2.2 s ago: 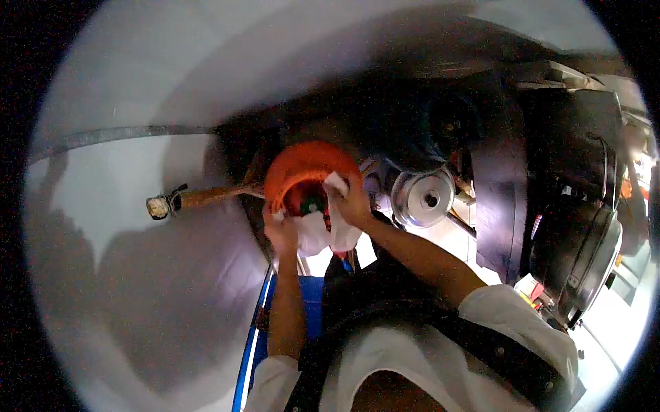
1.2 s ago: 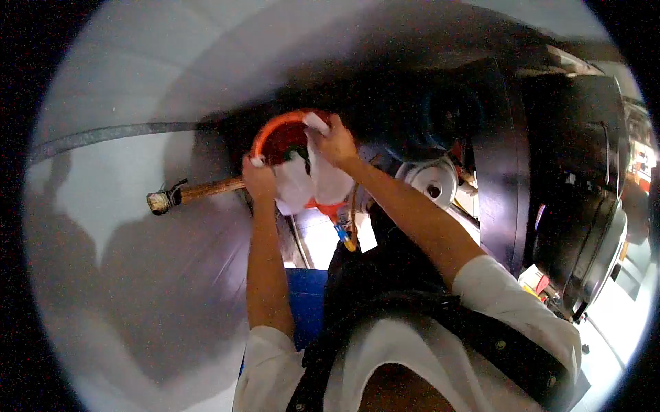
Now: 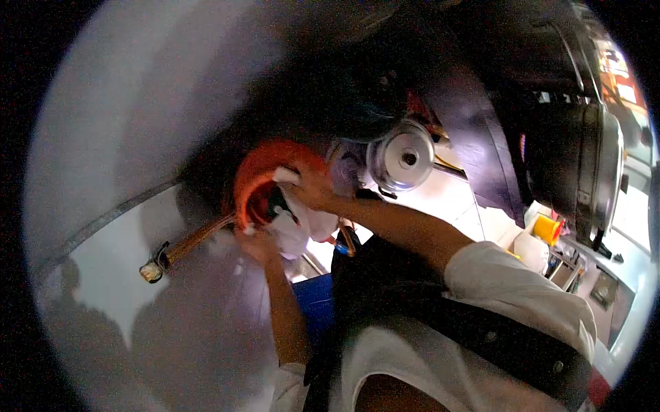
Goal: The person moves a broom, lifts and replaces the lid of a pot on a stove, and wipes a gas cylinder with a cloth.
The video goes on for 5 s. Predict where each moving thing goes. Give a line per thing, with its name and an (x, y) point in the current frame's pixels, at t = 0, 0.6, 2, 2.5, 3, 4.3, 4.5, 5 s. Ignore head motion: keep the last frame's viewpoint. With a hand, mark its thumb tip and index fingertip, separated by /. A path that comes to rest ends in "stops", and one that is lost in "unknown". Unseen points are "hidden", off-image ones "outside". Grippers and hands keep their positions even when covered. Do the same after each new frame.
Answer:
orange gas cylinder: (278, 191) (281, 183) (263, 183) (257, 173) (278, 186) (271, 174) (265, 168) (266, 169)
crumpled white cloth: (288, 235) (295, 219) (272, 214) (264, 197) (290, 224) (283, 209) (272, 197) (274, 203)
long white cloth: (309, 213) (309, 193) (295, 194) (287, 166) (310, 202) (307, 186) (297, 175) (300, 180)
left hand: (252, 224)/(239, 221) (260, 214)/(245, 215) (237, 204)/(223, 205) (228, 194)/(217, 195) (256, 214)/(239, 209) (246, 203)/(231, 197) (235, 192)/(221, 185) (238, 194)/(220, 187)
right hand: (274, 182)/(285, 160) (271, 168)/(280, 148) (263, 164)/(276, 147) (249, 144)/(263, 128) (280, 173)/(291, 154) (274, 157)/(290, 141) (265, 143)/(278, 126) (271, 148)/(286, 129)

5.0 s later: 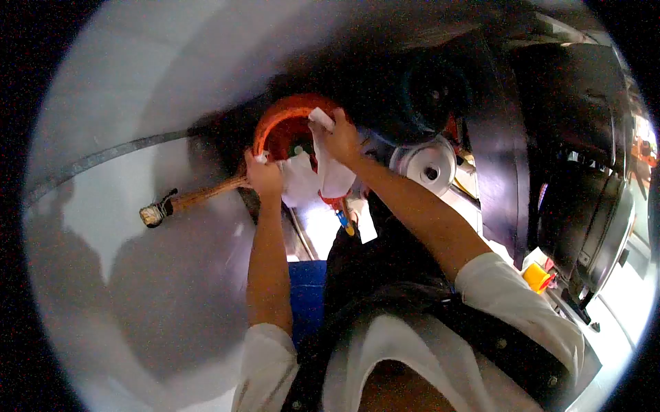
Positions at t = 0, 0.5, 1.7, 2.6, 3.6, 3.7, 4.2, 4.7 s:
orange gas cylinder: (301, 144) (306, 153) (309, 150) (299, 138) (299, 131) (307, 132) (310, 143) (325, 154)
crumpled white cloth: (298, 179) (305, 191) (306, 182) (293, 165) (284, 170) (283, 166) (284, 174) (290, 189)
long white cloth: (331, 165) (338, 177) (340, 171) (328, 153) (322, 154) (326, 151) (329, 168) (341, 183)
left hand: (265, 161)/(248, 149) (273, 177)/(255, 164) (273, 169)/(256, 157) (265, 151)/(250, 140) (265, 149)/(252, 140) (260, 144)/(248, 138) (257, 148)/(245, 143) (262, 166)/(253, 161)
right hand: (312, 126)/(331, 112) (318, 137)/(338, 126) (322, 134)/(338, 117) (314, 113)/(330, 105) (312, 121)/(327, 110) (314, 115)/(332, 107) (314, 123)/(332, 119) (329, 142)/(342, 131)

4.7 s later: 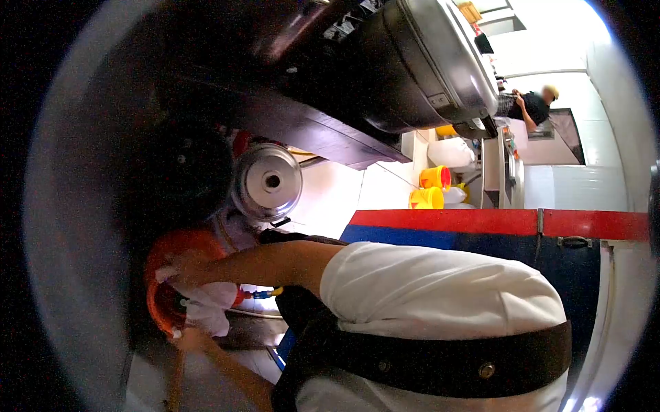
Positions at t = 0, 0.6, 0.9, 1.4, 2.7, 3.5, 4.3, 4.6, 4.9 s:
orange gas cylinder: (188, 280) (177, 276) (171, 279) (181, 285) (190, 281) (180, 290) (185, 298) (190, 296) (193, 289)
crumpled white cloth: (206, 318) (191, 320) (182, 316) (200, 319) (215, 312) (198, 322) (206, 324) (220, 318) (226, 305)
long white cloth: (209, 294) (200, 295) (193, 292) (207, 295) (212, 287) (204, 296) (209, 300) (218, 298) (216, 283)
left hand: (176, 329)/(169, 332) (163, 321)/(153, 328) (155, 323)/(148, 332) (167, 324)/(160, 329) (185, 328)/(174, 332) (166, 325)/(159, 323) (176, 330)/(167, 332) (193, 328)/(184, 335) (203, 324)/(192, 329)
right hand: (171, 284)/(169, 263) (162, 280)/(161, 253) (151, 273)/(153, 251) (160, 278)/(160, 261) (175, 280)/(174, 261) (162, 281)/(163, 255) (172, 284)/(174, 263) (179, 295)/(175, 268) (175, 285)/(168, 263)

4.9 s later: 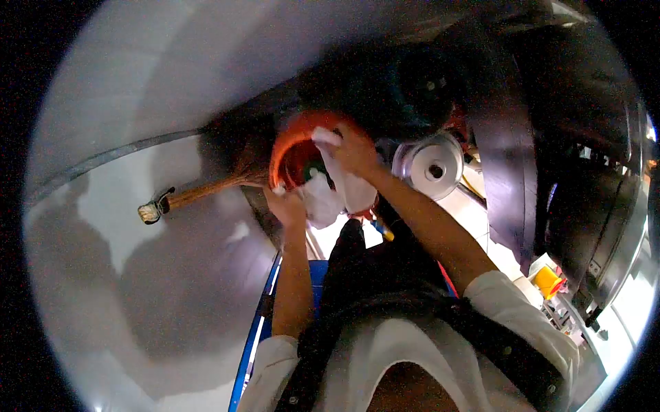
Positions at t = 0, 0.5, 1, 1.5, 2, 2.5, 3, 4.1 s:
orange gas cylinder: (320, 162) (313, 170) (307, 169) (290, 142) (283, 118) (283, 148) (293, 156) (281, 141)
crumpled white cloth: (319, 200) (308, 214) (299, 216) (297, 176) (280, 146) (282, 185) (298, 197) (270, 171)
long white cloth: (351, 182) (342, 206) (328, 202) (310, 147) (312, 129) (309, 169) (322, 177) (302, 161)
left hand: (285, 189)/(271, 180) (281, 189)/(267, 175) (272, 195)/(260, 189) (264, 180)/(252, 177) (249, 133)/(235, 126) (250, 170)/(235, 163) (269, 179)/(249, 170) (241, 156)/(228, 145)
right hand: (322, 144)/(334, 126) (329, 167)/(344, 150) (312, 166)/(327, 151) (278, 124)/(289, 105) (289, 90)/(309, 77) (290, 131)/(305, 115) (296, 140)/(316, 123) (288, 120)/(308, 113)

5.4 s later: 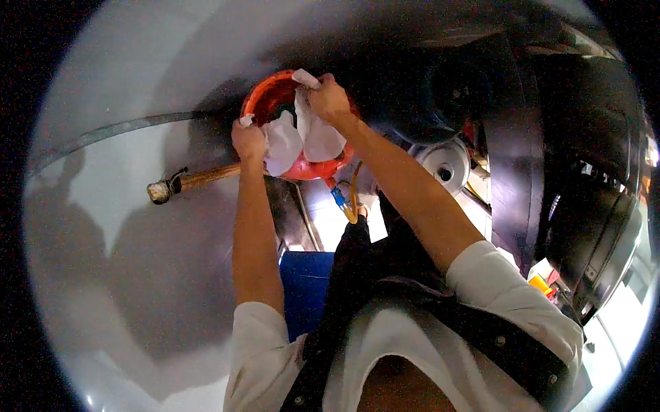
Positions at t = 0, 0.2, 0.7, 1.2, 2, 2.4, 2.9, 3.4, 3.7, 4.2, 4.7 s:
orange gas cylinder: (295, 124) (305, 139) (315, 127) (328, 157) (327, 154) (307, 138) (316, 153) (301, 135) (315, 152) (314, 133) (309, 160)
crumpled white cloth: (280, 144) (296, 170) (296, 148) (309, 208) (311, 205) (279, 169) (303, 195) (284, 159) (309, 187) (309, 157) (294, 200)
long white cloth: (318, 131) (331, 158) (340, 132) (348, 194) (348, 186) (325, 158) (338, 185) (322, 150) (342, 175) (347, 143) (327, 196)
left hand: (253, 128)/(242, 122) (265, 150)/(250, 142) (271, 128)/(261, 129) (273, 176)/(263, 173) (262, 170)/(252, 168) (250, 143)/(242, 141) (278, 167)/(261, 162) (257, 135)/(246, 132) (278, 169)/(266, 162) (276, 140)/(266, 133) (275, 172)/(261, 159)
right hand: (305, 94)/(324, 87) (313, 115)/(331, 106) (321, 98)/(337, 87) (333, 158)/(350, 141) (326, 146)/(343, 131) (305, 118)/(329, 102) (324, 144)/(340, 127) (308, 107)/(329, 101) (321, 135)/(337, 123) (324, 104)/(341, 98) (332, 163)/(348, 145)

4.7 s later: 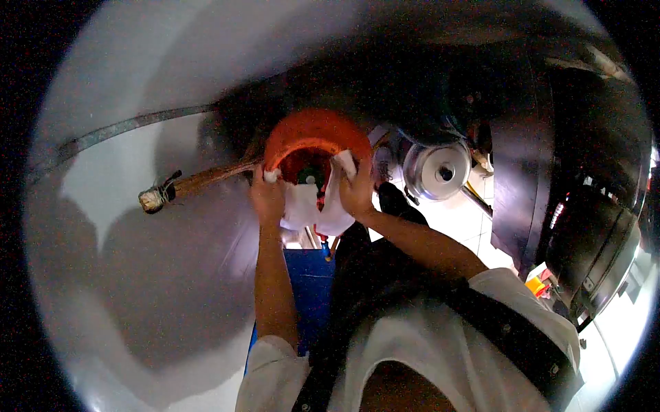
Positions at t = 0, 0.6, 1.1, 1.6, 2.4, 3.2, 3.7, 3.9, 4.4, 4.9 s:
orange gas cylinder: (316, 165) (329, 127) (328, 115) (322, 146) (320, 131) (309, 117) (311, 131) (304, 121) (319, 143) (330, 161)
crumpled white cloth: (299, 206) (332, 161) (320, 147) (306, 187) (308, 162) (300, 142) (301, 162) (288, 145) (305, 175) (326, 202)
long white cloth: (335, 204) (357, 132) (364, 130) (342, 178) (349, 152) (341, 131) (340, 153) (329, 138) (344, 171) (362, 193)
left hand: (278, 178)/(263, 163) (295, 155)/(274, 151) (281, 128)/(264, 114) (280, 164)/(262, 148) (276, 140)/(260, 127) (271, 132)/(256, 122) (268, 139)/(249, 126) (259, 127)/(244, 117) (273, 148)/(260, 133) (296, 171)/(280, 162)
right hand: (341, 169)/(357, 150) (326, 102)/(341, 85) (339, 85)/(361, 76) (338, 142)/(356, 129) (332, 106)/(353, 93) (324, 90)/(347, 84) (327, 105)/(347, 97) (321, 96)/(342, 88) (337, 123)/(352, 114) (346, 145)/(358, 127)

